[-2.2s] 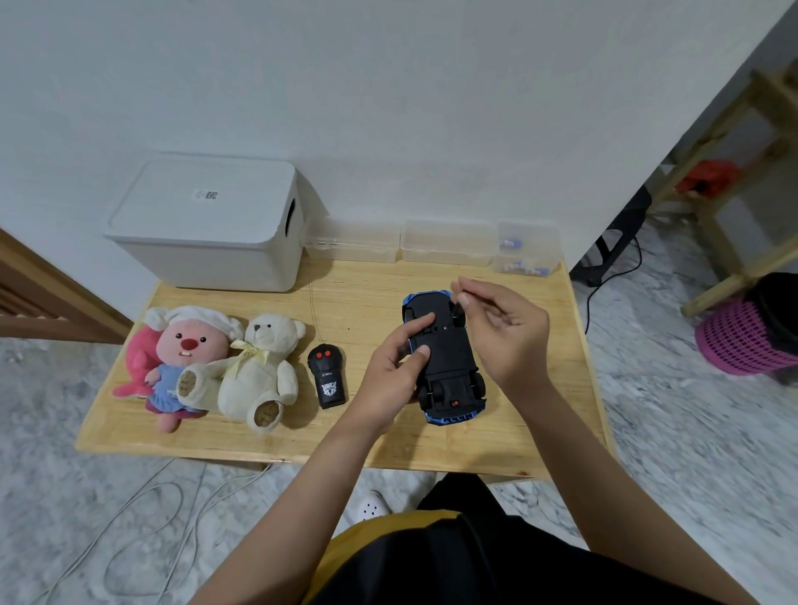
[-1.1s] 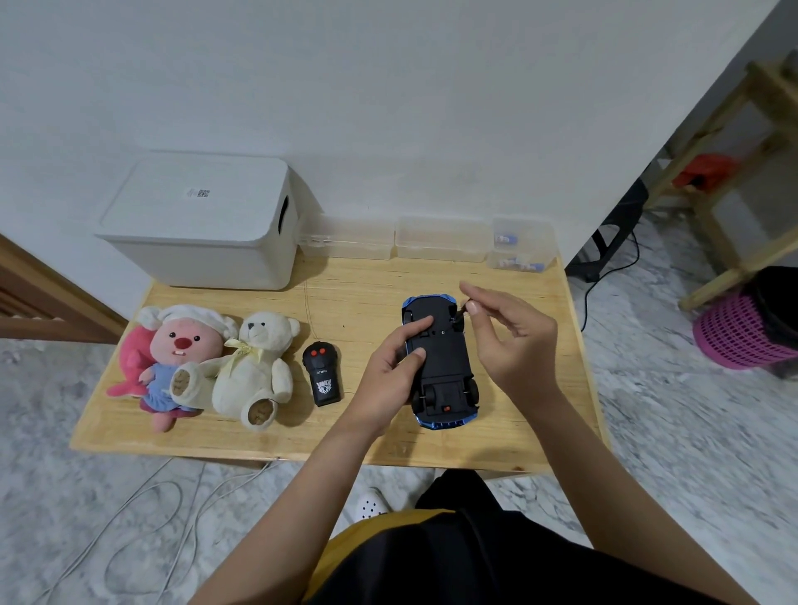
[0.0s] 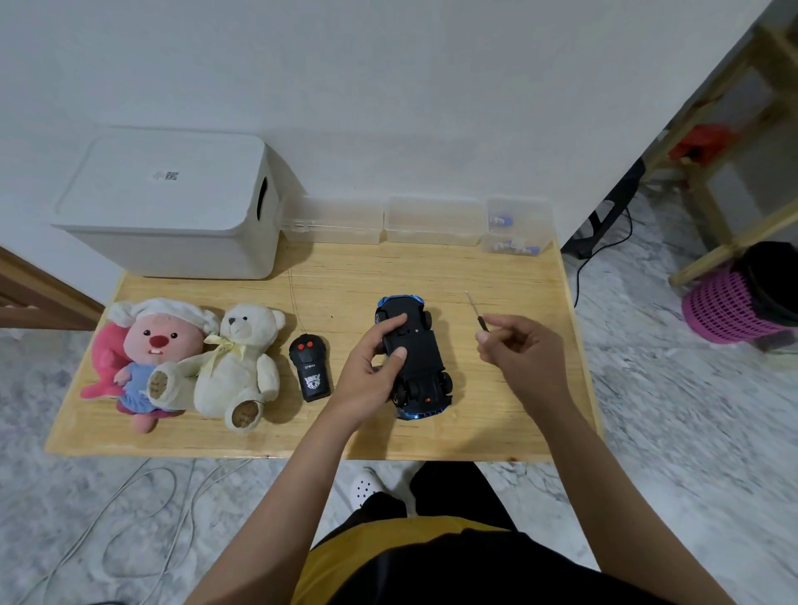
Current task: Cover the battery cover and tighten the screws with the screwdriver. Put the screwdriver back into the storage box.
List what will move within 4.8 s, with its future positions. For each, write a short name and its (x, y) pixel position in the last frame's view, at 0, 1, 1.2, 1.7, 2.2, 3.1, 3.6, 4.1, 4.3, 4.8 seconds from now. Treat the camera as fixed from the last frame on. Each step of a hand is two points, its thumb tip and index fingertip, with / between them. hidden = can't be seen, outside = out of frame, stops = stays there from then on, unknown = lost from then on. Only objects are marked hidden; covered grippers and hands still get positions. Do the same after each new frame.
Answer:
blue toy car: (413, 357) (408, 348) (405, 351) (405, 348) (386, 323) stops
small screwdriver: (479, 317) (480, 328) (477, 335) (458, 321) (380, 220) (363, 190) (365, 185) (350, 217) (345, 219) (342, 223)
left hand: (404, 347)/(410, 314) (421, 344)/(401, 306) (422, 350)/(400, 315) (423, 335)/(388, 302) (343, 253)/(316, 229) (319, 232)/(303, 187) (317, 234)/(302, 179) (332, 222)/(304, 177) (333, 220)/(305, 178) (329, 224)/(319, 203)
right hand: (479, 334)/(481, 326) (478, 342)/(483, 340) (471, 345)/(477, 342) (457, 331)/(459, 329) (377, 230)/(385, 226) (357, 207)/(364, 190) (364, 189)/(369, 191) (351, 219)/(348, 221) (348, 218)/(344, 221) (359, 210)/(355, 205)

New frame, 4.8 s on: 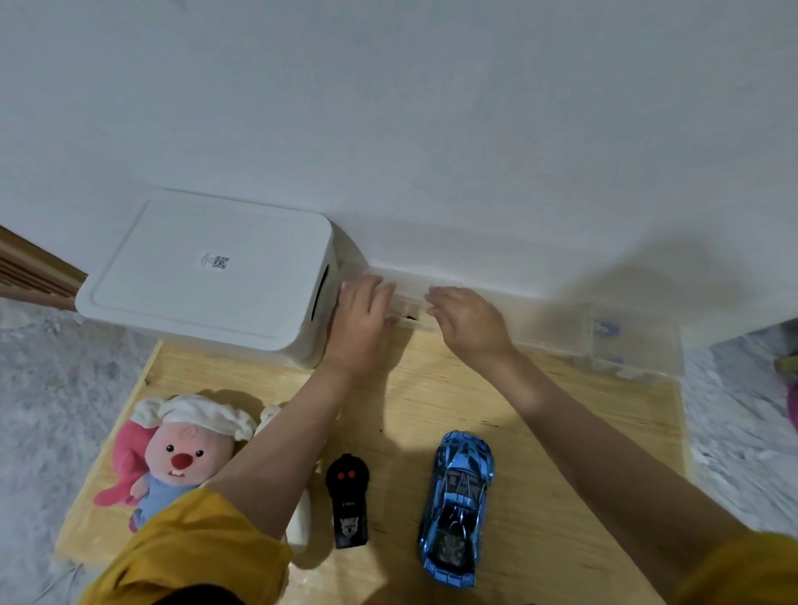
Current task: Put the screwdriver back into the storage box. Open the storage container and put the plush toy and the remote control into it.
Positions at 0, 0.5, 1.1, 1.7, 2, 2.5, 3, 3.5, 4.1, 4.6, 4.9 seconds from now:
white container lid: (211, 266) (211, 266) (211, 266) (219, 264) (208, 265) (204, 264) (207, 261) (198, 261) (248, 291) (594, 531) (615, 584)
left hand: (394, 316)/(386, 290) (387, 335)/(394, 307) (177, 277)/(149, 246) (148, 276)/(111, 256) (146, 279)/(71, 279) (131, 277)/(72, 277) (105, 281)/(89, 297) (75, 281)/(73, 283) (106, 342)/(92, 303) (489, 593)/(466, 551) outside/(519, 569)
right hand: (433, 309)/(428, 298) (442, 325)/(423, 316) (281, 301)/(298, 288) (264, 282)/(305, 293) (281, 284)/(302, 290) (274, 295)/(273, 301) (288, 311)/(285, 327) (278, 308)/(277, 319) (335, 378)/(362, 346) outside outside

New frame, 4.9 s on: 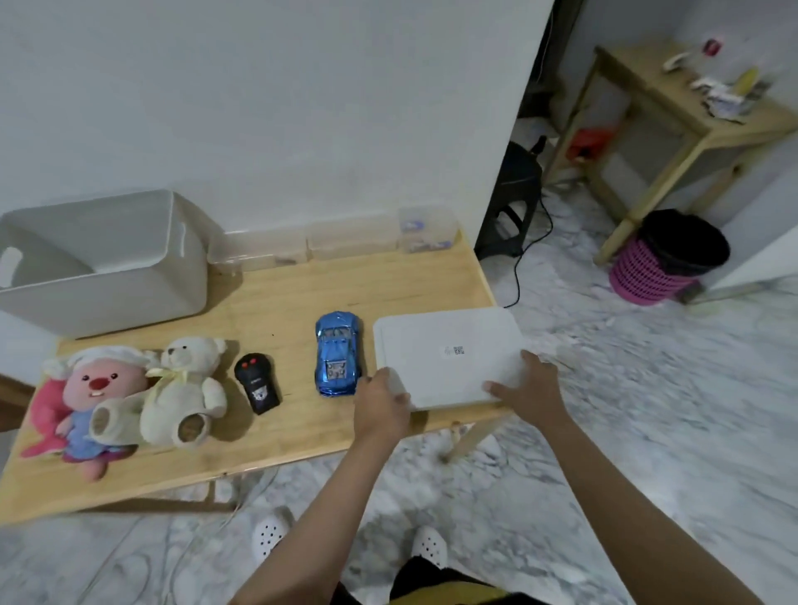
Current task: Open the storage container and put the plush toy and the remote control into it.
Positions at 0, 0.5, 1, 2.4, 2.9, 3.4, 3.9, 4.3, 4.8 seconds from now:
white container lid: (451, 355) (451, 361) (474, 353) stops
pink plush doll in blue dress: (98, 402) (98, 402) (98, 402) outside (92, 254) (112, 269) (100, 264) stops
cream teddy bear: (175, 393) (175, 393) (175, 393) (40, 188) (122, 248) (159, 272) (144, 259) stops
pink plush fish: (49, 415) (49, 415) (49, 415) (49, 415) (49, 415) (49, 415) (49, 415) (70, 411) (1, 381)
black remote control: (257, 382) (257, 382) (257, 382) (257, 382) (257, 382) (257, 382) (257, 382) (248, 374) (210, 377)
left hand: (403, 391)/(385, 367) (400, 400)/(386, 376) (117, 369)/(105, 355) (1, 203)/outside (94, 265)/(84, 235) (105, 282)/(104, 247) (38, 271)/(31, 255) (79, 392)/(70, 366) (25, 358)/(5, 336)
right hand: (476, 383)/(518, 362) (466, 386)/(491, 358) (203, 368)/(219, 338) (25, 155)/(64, 117) (106, 228)/(131, 210) (157, 254)/(161, 240) (181, 302)/(184, 288) (234, 376)/(253, 346) (193, 378)/(212, 342)

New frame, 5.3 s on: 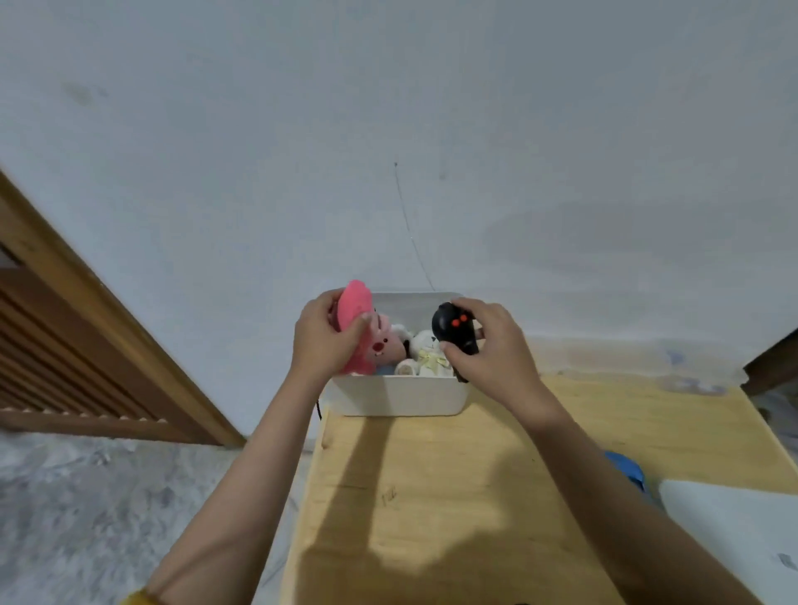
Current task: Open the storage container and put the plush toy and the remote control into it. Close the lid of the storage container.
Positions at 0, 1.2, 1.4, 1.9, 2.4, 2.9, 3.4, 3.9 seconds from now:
white container lid: (746, 543) (746, 543) (746, 543) (746, 543) (746, 543) (746, 543) outside outside
pink plush fish: (355, 324) (363, 355) (364, 356) (359, 359) (345, 348) stops
black remote control: (455, 337) (437, 362) (433, 367) (430, 362) (437, 360) stops
left hand: (365, 314)/(353, 291) (365, 345)/(352, 343) (365, 345)/(353, 342) (357, 346)/(350, 348) (392, 372)/(371, 343) (600, 533)/(578, 483) outside/(706, 537) outside/(730, 509)
right hand: (442, 345)/(451, 301) (435, 361)/(430, 346) (428, 370)/(424, 354) (420, 370)/(423, 337) (436, 383)/(447, 346) (669, 547)/(682, 507) outside outside

